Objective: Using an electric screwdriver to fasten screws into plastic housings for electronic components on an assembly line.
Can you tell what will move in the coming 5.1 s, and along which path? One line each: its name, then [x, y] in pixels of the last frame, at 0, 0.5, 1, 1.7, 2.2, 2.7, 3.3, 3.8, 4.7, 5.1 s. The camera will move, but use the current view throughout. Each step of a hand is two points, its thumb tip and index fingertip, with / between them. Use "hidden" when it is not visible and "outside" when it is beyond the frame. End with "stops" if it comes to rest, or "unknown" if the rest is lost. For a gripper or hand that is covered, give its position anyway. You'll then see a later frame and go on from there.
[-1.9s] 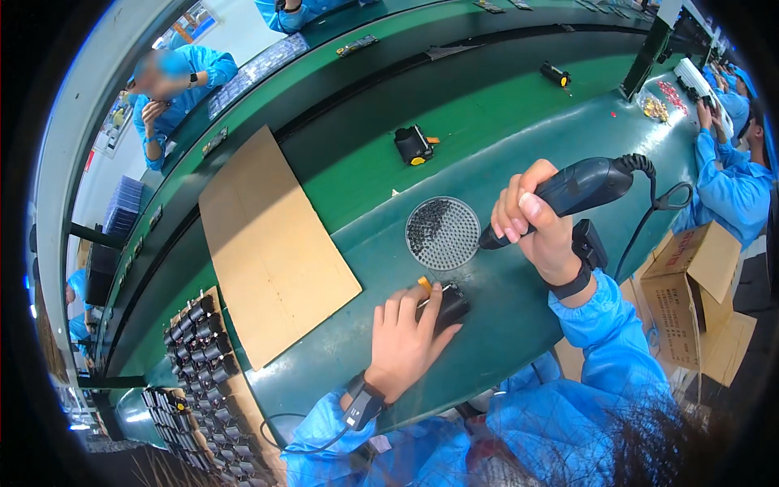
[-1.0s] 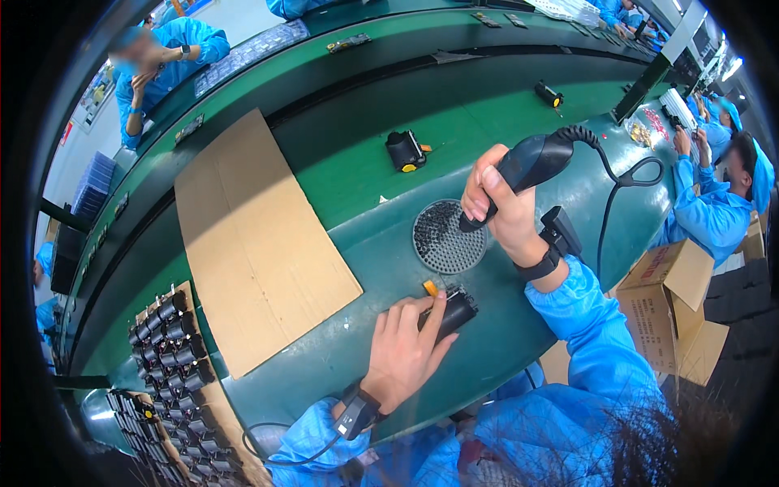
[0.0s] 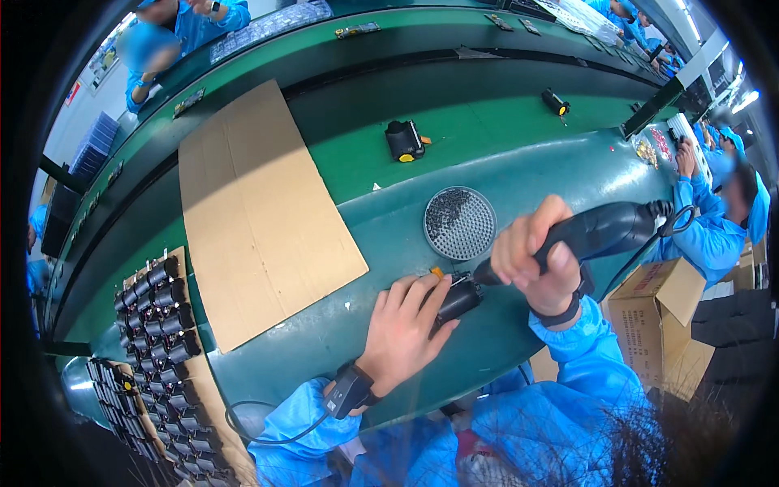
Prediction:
black electric screwdriver: [578, 240] [554, 251] [541, 253] [551, 172] [536, 170] [572, 195] [531, 276] [521, 282] [511, 274] [570, 234]
black plastic housing with orange tab: [453, 300] [455, 299] [454, 299] [455, 299] [454, 299] [451, 301] [440, 304] [438, 305] [438, 307] [446, 302]
right hand: [558, 253]/[538, 241] [512, 269]/[515, 254] [480, 273]/[497, 270] [515, 162]/[521, 166] [496, 162]/[504, 169] [545, 184]/[544, 184] [471, 294]/[479, 277] [460, 301]/[473, 284] [441, 297]/[465, 294] [562, 232]/[546, 235]

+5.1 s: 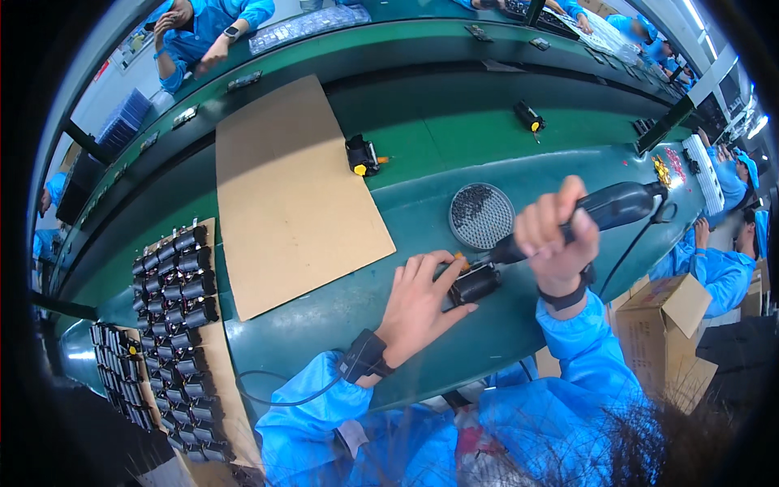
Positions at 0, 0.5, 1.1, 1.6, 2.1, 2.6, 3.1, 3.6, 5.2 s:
black electric screwdriver: [582, 217] [592, 220] [587, 221] [592, 216] [578, 197] [571, 194] [572, 195] [585, 191] [595, 183]
black plastic housing with orange tab: [470, 282] [395, 305] [216, 360] [224, 328] [209, 340] stops
black plastic housing with orange tab: [362, 155] [362, 155] [362, 155] [362, 155] [363, 158] [349, 175] [469, 286] stops
left hand: [469, 310]/[462, 263] [402, 334]/[398, 298] [230, 362]/[187, 334] [240, 314]/[208, 286] [343, 174]/[363, 138] [349, 199]/[352, 167] [468, 308]/[461, 273] [467, 305]/[460, 270] [461, 312]/[462, 266]
right hand: [575, 214]/[562, 218] [601, 201]/[593, 210] [598, 201]/[591, 210] [590, 201]/[584, 208] [543, 194]/[551, 198] [536, 195]/[544, 197] [533, 196]/[541, 199] [543, 189]/[551, 193] [574, 167]/[569, 172]

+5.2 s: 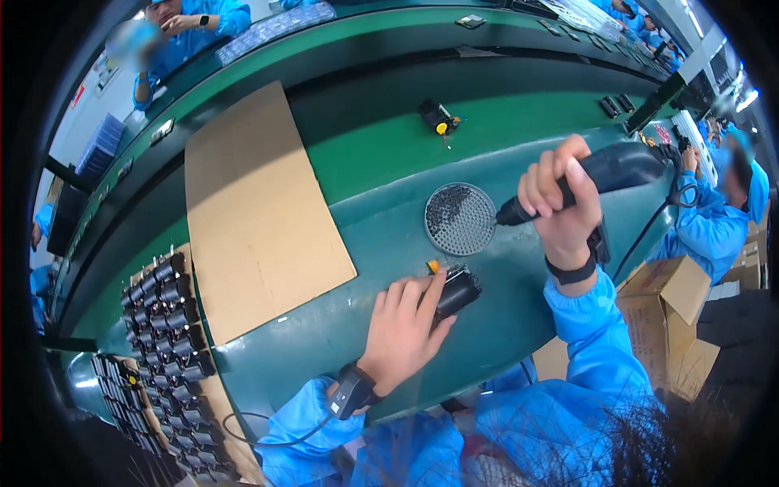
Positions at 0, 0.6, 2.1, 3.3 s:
black electric screwdriver: [587, 179] [545, 250] [546, 155] [549, 252]
right hand: [561, 161]/[556, 167] [497, 268]/[501, 254] [521, 141]/[527, 145] [499, 272]/[509, 255]

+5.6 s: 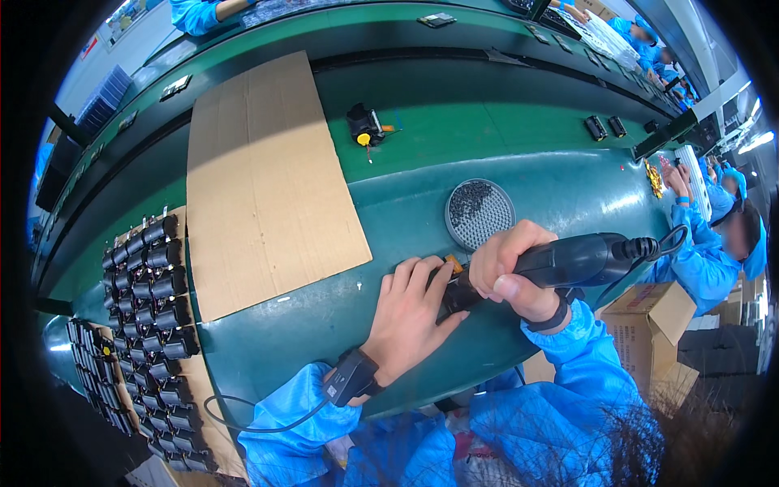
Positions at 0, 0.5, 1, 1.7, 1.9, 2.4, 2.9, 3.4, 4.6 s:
black electric screwdriver: [554, 264] [546, 261] [534, 255] [584, 215] [590, 221] [582, 216] [593, 208] [578, 203] [613, 197]
black plastic housing with orange tab: [458, 291] [457, 292] [460, 294] [367, 328] [351, 338] [193, 394] hidden hidden [193, 374]
black plastic housing with orange tab: [364, 125] [364, 125] [364, 125] [364, 125] [364, 125] [364, 125] [364, 125] [344, 144] [481, 286]
left hand: [461, 315]/[452, 267] [460, 315]/[449, 270] [462, 314]/[452, 269] [376, 348]/[370, 305] [356, 347]/[332, 289] [212, 394]/[173, 371] [279, 229]/[275, 181] [311, 170]/[311, 158] [453, 315]/[464, 272]
right hand: [494, 283]/[506, 267] [478, 277]/[498, 268] [470, 280]/[485, 274] [580, 206]/[570, 212] [589, 212]/[571, 207] [606, 214]/[564, 200] [598, 211]/[565, 193] [555, 203]/[551, 194] [607, 201]/[571, 189]

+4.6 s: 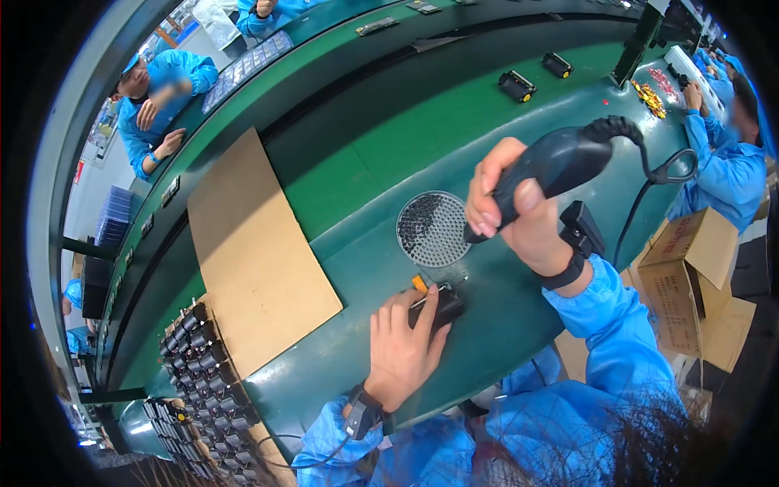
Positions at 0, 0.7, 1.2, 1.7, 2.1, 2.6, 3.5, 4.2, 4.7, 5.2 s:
black electric screwdriver: [542, 174] [486, 153] [486, 161] [500, 266] [485, 269] [484, 282] [502, 151] [491, 150] [488, 270] [457, 302]
right hand: [524, 189]/[490, 183] [454, 159]/[449, 162] [461, 165]/[453, 163] [527, 302]/[465, 269] [491, 306]/[451, 273] [447, 326]/[447, 294] [470, 142]/[472, 150] [454, 150]/[457, 152] [484, 294]/[463, 265] [423, 336]/[425, 303]

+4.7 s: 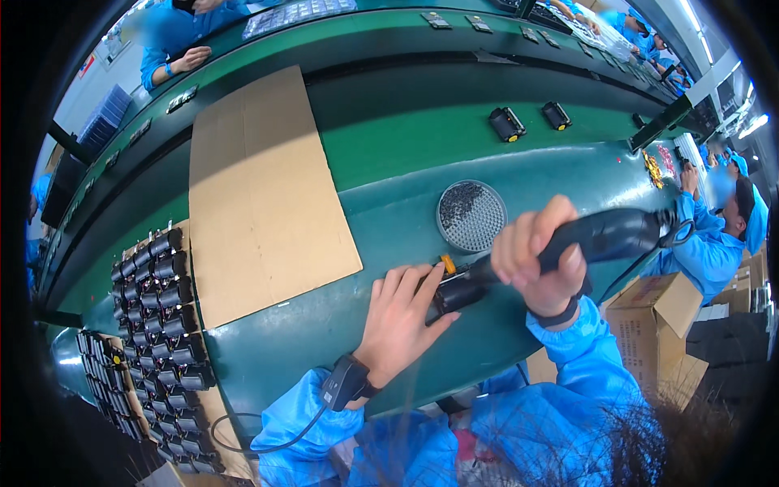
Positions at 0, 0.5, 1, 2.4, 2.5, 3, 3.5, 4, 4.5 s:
black electric screwdriver: [575, 243] [539, 269] [530, 264] [580, 240] [572, 244] [556, 251] [548, 233] [550, 255] [543, 242]
right hand: [578, 258]/[543, 240] [503, 296]/[496, 270] [460, 281]/[478, 274] [642, 257]/[510, 239] [632, 270]/[498, 242] [604, 282]/[479, 255] [622, 238]/[498, 234] [604, 294]/[493, 253] [598, 269]/[494, 243]

